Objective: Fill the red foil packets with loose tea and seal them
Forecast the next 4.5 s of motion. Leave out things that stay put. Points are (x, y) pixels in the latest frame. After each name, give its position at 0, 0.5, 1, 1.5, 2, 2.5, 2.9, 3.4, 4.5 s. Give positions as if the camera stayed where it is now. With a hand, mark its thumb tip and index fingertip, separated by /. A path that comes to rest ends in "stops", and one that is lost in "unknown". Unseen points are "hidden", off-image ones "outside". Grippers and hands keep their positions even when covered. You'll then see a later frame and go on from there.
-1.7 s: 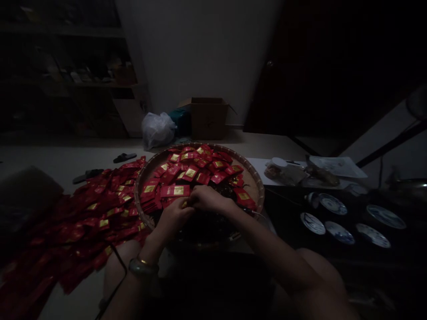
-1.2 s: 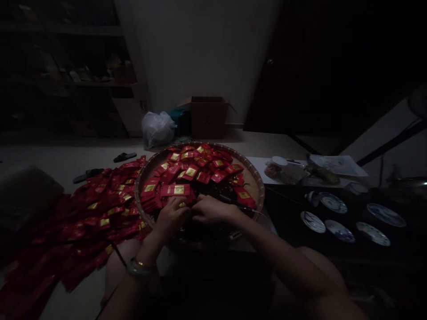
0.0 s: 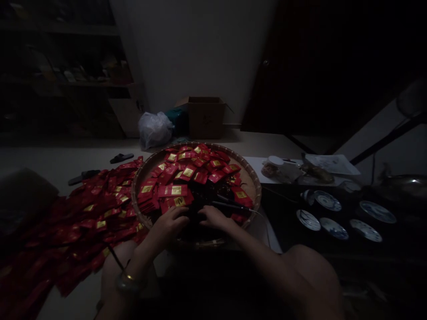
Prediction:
red foil packet with gold label: (187, 216) (189, 212) (189, 214) (191, 215) (195, 210) (193, 212) (192, 210) (192, 210) (189, 215)
left hand: (184, 220)/(189, 221) (185, 217)/(191, 217) (187, 216)/(190, 215) (194, 223)/(196, 213) (201, 223)/(198, 208) (203, 224)/(203, 208) (204, 220)/(204, 205) (201, 217)/(199, 206) (195, 218)/(196, 208)
right hand: (203, 223)/(198, 214) (196, 204)/(189, 196) (192, 219)/(192, 220) (195, 215)/(193, 214) (200, 212)/(198, 211) (198, 217)/(194, 214) (194, 216)/(191, 210) (198, 189)/(196, 188) (192, 224)/(185, 216)

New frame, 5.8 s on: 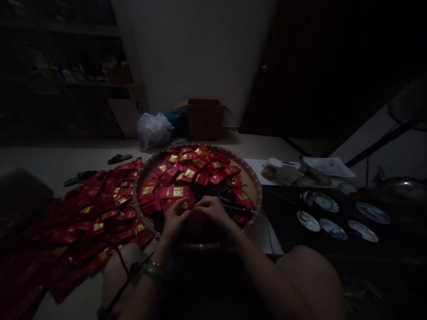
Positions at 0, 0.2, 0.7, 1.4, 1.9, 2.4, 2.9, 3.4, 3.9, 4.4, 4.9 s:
black handheld heat sealer: (232, 206) (232, 206) (223, 202) (202, 209) (203, 209) (203, 208) (205, 207) (204, 208) (226, 219) (234, 218) (234, 218)
left hand: (193, 209)/(189, 198) (200, 218)/(198, 206) (201, 217)/(198, 211) (204, 221)/(203, 214) (204, 222)/(203, 215) (205, 222)/(204, 214) (201, 214)/(199, 208) (196, 213)/(189, 198) (194, 207)/(193, 208) (193, 206)/(196, 215) (194, 211)/(193, 205)
right hand: (193, 208)/(193, 208) (191, 209)/(190, 208) (228, 210)/(227, 199) (198, 213)/(194, 206) (202, 214)/(197, 205) (202, 214)/(197, 205) (204, 211)/(199, 205) (202, 214)/(197, 205) (222, 220)/(220, 208) (197, 207)/(196, 209) (205, 211)/(203, 202)

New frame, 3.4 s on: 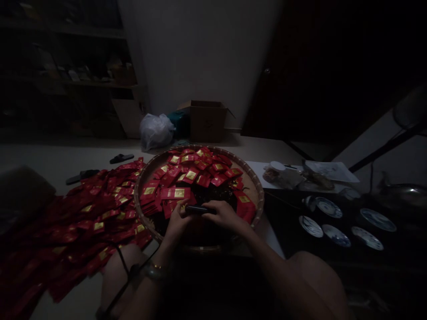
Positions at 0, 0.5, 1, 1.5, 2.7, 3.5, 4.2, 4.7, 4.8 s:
black handheld heat sealer: (206, 211) (228, 222) (237, 222) stops
red foil packet with gold label: (194, 223) (195, 224) (198, 224) (200, 216) (219, 186) stops
red foil packet with gold label: (176, 193) (176, 193) (176, 193) (176, 193) hidden (169, 199) (191, 207) (197, 214) (198, 216)
left hand: (198, 215)/(191, 199) (196, 209)/(195, 210) (195, 208)/(197, 217) (196, 213)/(195, 207) (170, 208)/(163, 202) (171, 207)/(167, 201) (187, 207)/(187, 202) (193, 208)/(195, 209) (196, 212)/(199, 213)
right hand: (203, 216)/(198, 207) (223, 222)/(221, 210) (199, 209)/(198, 211) (207, 213)/(204, 204) unknown

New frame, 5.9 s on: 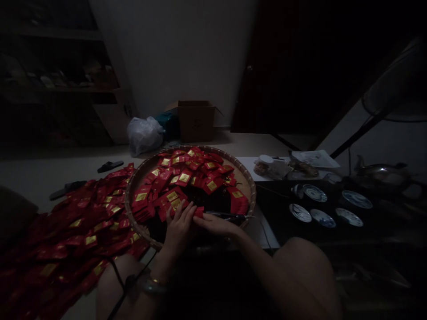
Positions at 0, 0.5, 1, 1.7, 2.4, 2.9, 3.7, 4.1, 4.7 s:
black handheld heat sealer: (228, 217) (215, 218) (221, 203) stops
red foil packet with gold label: (197, 213) (189, 216) (184, 214) (183, 214) (186, 212) (185, 213) (183, 217) stops
left hand: (193, 220)/(196, 207) (187, 221)/(186, 209) (187, 219)/(178, 201) (187, 219)/(180, 200) (189, 216)/(186, 202) (188, 216)/(182, 202) (180, 217)/(187, 213) (183, 215)/(188, 213) (184, 216)/(187, 218)
right hand: (191, 218)/(186, 224) (205, 201)/(198, 219) (205, 220)/(207, 199) (199, 227)/(191, 214) (188, 204)/(185, 193) (188, 209)/(180, 204) (210, 233)/(203, 222) (207, 210)/(204, 206) (190, 212)/(188, 214)

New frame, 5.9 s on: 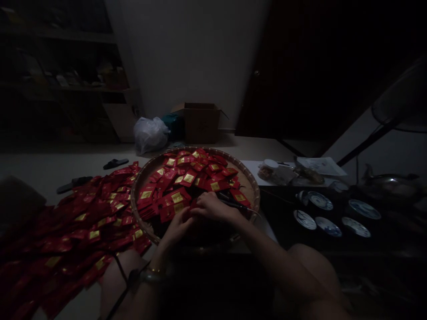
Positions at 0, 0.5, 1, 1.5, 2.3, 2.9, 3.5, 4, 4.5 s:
black handheld heat sealer: (233, 203) (233, 203) (233, 203) (233, 203) (217, 195) (198, 206) stops
left hand: (198, 217)/(199, 212) (193, 210)/(192, 208) (192, 208)/(190, 209) (196, 213)/(193, 209) (200, 219)/(197, 213) (203, 222)/(202, 217) stops
right hand: (191, 210)/(198, 213) (191, 211)/(196, 215) (193, 213)/(189, 207) (191, 209)/(192, 209) (220, 203)/(219, 193) (199, 214)/(195, 204) stops

